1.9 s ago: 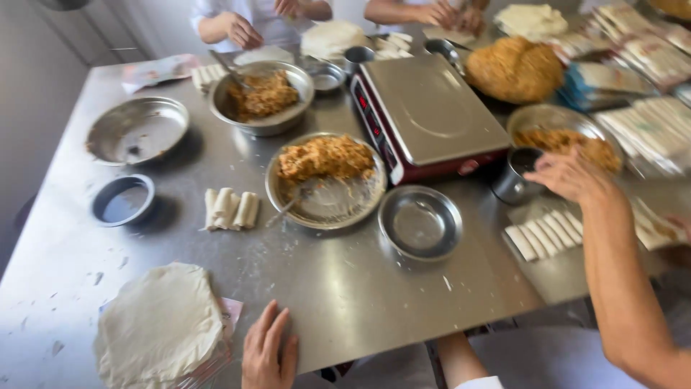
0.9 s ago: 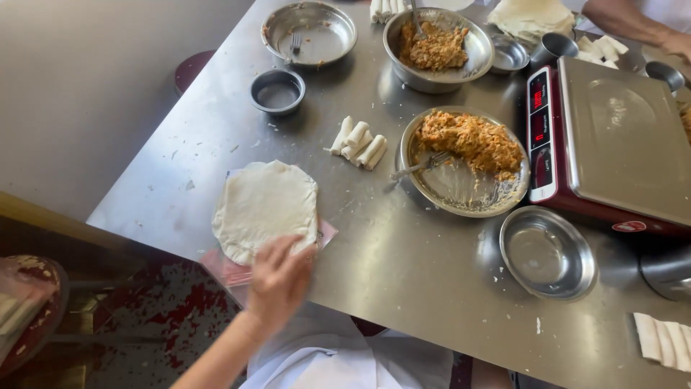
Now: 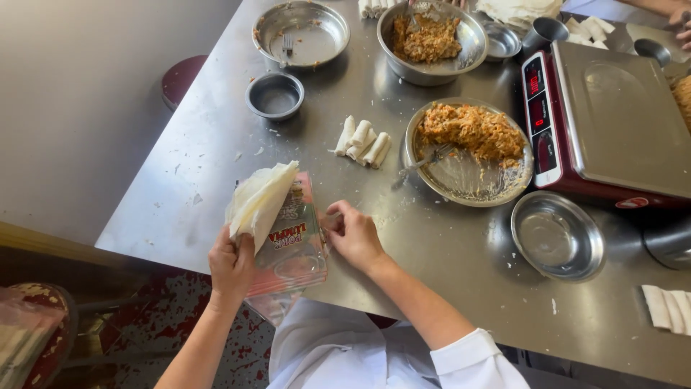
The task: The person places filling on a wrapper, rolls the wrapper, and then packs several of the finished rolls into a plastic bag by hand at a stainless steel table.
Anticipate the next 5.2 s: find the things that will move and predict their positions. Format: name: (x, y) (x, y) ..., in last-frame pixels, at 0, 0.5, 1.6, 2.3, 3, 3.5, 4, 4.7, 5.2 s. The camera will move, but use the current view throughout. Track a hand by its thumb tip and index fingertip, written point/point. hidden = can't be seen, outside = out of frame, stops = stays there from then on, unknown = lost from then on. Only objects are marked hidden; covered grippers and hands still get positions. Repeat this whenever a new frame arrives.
stack of round white wrappers: (260, 202) (284, 205) (289, 221) stops
printed plastic lumpia bag: (289, 238) (398, 228) (448, 258) (458, 265) stops
bunch of white spring rolls: (357, 139) (357, 139) (360, 138) (374, 206) (383, 212) (399, 228) (425, 242) (425, 242) (408, 242)
left hand: (244, 235)/(252, 230) (291, 256)/(290, 240) (376, 118)/(350, 113) (378, 211)/(378, 180) (375, 215)/(377, 192) (400, 245)/(402, 211) (356, 210)/(358, 191) (354, 204)/(362, 179) (395, 244)/(393, 212)
right hand: (328, 232)/(328, 214) (451, 239)/(449, 229) (362, 284)/(354, 262) (371, 220)/(384, 198) (394, 213)/(395, 196) (401, 223)/(397, 204) (411, 222)/(412, 218) (411, 224)/(410, 209) (409, 236)/(403, 210)

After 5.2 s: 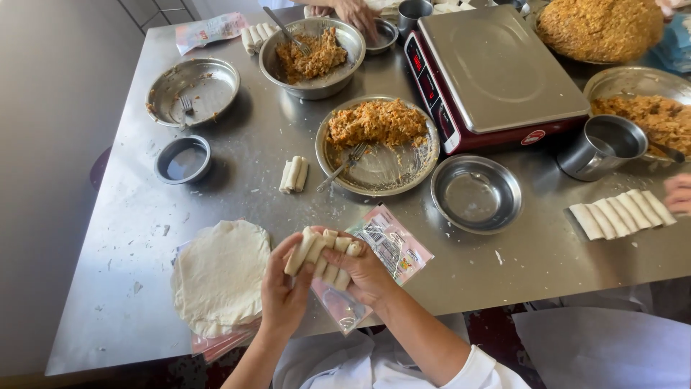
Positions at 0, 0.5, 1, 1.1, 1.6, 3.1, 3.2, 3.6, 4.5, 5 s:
printed plastic lumpia bag: (376, 259) (376, 259) (376, 259) (376, 259) (376, 259) (376, 259) (376, 259) (376, 259) (376, 259) (356, 258)
bunch of white spring rolls: (324, 257) (326, 260) (334, 264) (340, 261) (353, 255) (334, 266) (334, 271) (354, 298) (293, 280) (267, 306)
left hand: (311, 264)/(299, 235) (308, 269)/(293, 241) (320, 281)/(307, 249) (320, 277)/(312, 247) (321, 237)/(326, 230) (354, 298)/(321, 234) (353, 302)/(328, 235) (349, 320)/(338, 264) (292, 308)/(271, 262) (265, 327)/(242, 287)
right hand: (322, 251)/(314, 227) (327, 261)/(313, 232) (327, 274)/(318, 239) (327, 271)/(325, 238) (340, 251)/(344, 226) (346, 267)/(343, 218) (342, 263)/(342, 224) (371, 268)/(371, 241) (327, 328)/(325, 272) (323, 296)/(321, 287)

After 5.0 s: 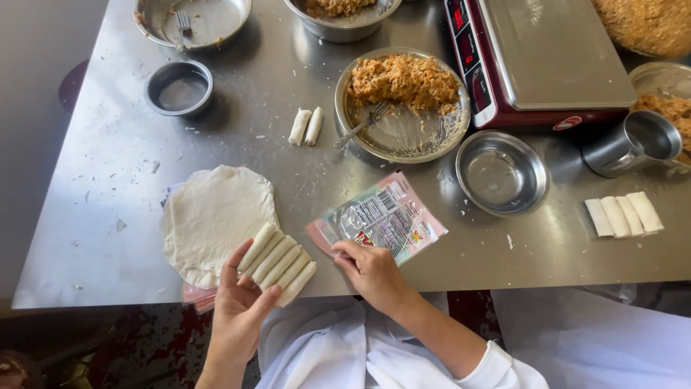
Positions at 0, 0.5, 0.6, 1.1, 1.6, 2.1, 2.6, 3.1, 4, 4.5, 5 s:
printed plastic lumpia bag: (376, 225) (379, 224) (378, 225) (377, 226) (374, 226) (388, 239) (398, 237) (394, 237) (383, 247) (386, 247) (402, 248)
bunch of white spring rolls: (278, 264) (279, 257) (280, 257) (286, 255) (323, 283) (328, 291) (330, 292) (328, 288) (335, 287) (352, 264) (354, 249)
left hand: (276, 285)/(251, 240) (286, 285)/(249, 246) (287, 285)/(251, 247) (293, 286)/(265, 250) (325, 306)/(311, 266) (332, 312)/(315, 275) (332, 314)/(326, 275) (331, 313)/(322, 272) (343, 315)/(334, 281) (354, 301)/(341, 293) (363, 285)/(350, 247)
right hand: (335, 259)/(334, 250) (341, 264)/(341, 244) (334, 266)/(342, 246) (347, 264)/(340, 249) (353, 267)/(344, 255) (340, 280)/(340, 256) (344, 264)/(340, 260) (349, 273)/(345, 264) (349, 300)/(325, 271) (348, 303)/(323, 287) (319, 291)/(318, 276)

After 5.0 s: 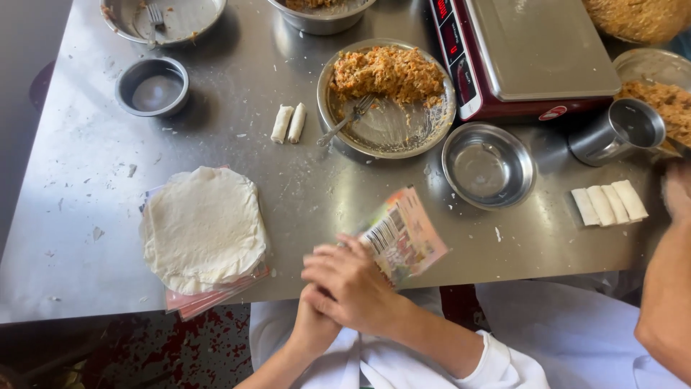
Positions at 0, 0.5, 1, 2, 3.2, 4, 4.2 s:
printed plastic lumpia bag: (387, 243) (340, 218) (350, 223) (356, 224) (351, 225) (359, 230) (357, 232)
bunch of white spring rolls: (340, 245) (342, 229) (350, 231) (358, 222) (354, 230) (365, 230) (363, 228)
left hand: (350, 282)/(337, 243) (346, 255)/(327, 223) (347, 251)/(321, 218) (360, 278)/(380, 249) (349, 274)/(363, 260) (339, 278)/(336, 249) (356, 272)/(369, 247)
right hand: (303, 291)/(303, 275) (332, 305)/(343, 268) (356, 272)/(358, 255) (350, 294)/(350, 298) (355, 288)/(348, 280) (325, 337)/(322, 296) (318, 348)/(310, 312)

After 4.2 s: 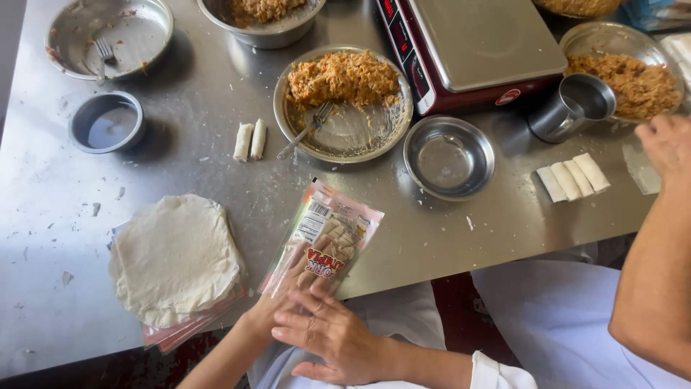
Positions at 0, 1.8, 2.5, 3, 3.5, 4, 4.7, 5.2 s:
printed plastic lumpia bag: (323, 243) (308, 262) (309, 264) (303, 276) (311, 272) (316, 267) (322, 261) (218, 195)
bunch of white spring rolls: (333, 238) (328, 234) (327, 243) (318, 269) (324, 262) (332, 254) (343, 248) (237, 184)
left hand: (330, 283)/(339, 257) (338, 278)/(348, 245) (340, 284)/(345, 249) (299, 314)/(308, 303) (295, 333)/(315, 288) (301, 298)/(315, 259) (314, 285)/(321, 261) (212, 217)/(203, 170)
right hand: (290, 369)/(277, 334) (342, 233)/(343, 212) (344, 212)/(316, 206) (347, 283)/(352, 276) (350, 279)/(354, 282) (354, 275)/(358, 279) (378, 255)/(381, 254) (385, 251)/(380, 251)

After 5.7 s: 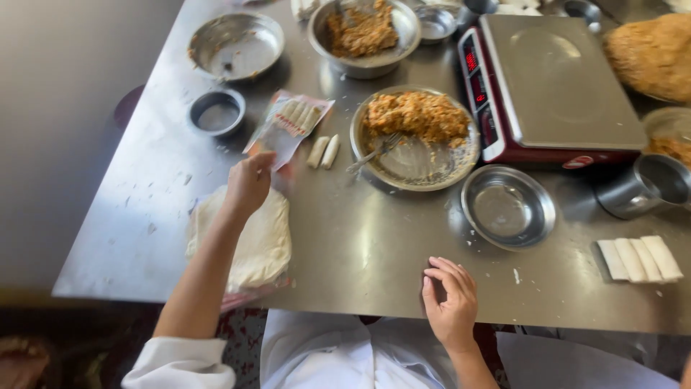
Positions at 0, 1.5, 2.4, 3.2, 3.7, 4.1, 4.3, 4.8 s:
thin round white wrapper: hidden (316, 218) (356, 252) (353, 248) (359, 249) (364, 254) (364, 255) (364, 259)
left hand: (263, 173)/(278, 159) (331, 263)/(329, 266) (222, 253)/(202, 231) (384, 258)/(380, 253) (375, 252)/(382, 261) (385, 257)/(393, 263) (386, 259)/(391, 265) (374, 266)/(372, 255)
right hand: (429, 278)/(426, 274) (419, 248)/(405, 230) (392, 241)/(389, 223) (398, 265)/(395, 241) (391, 265)/(396, 247) stops

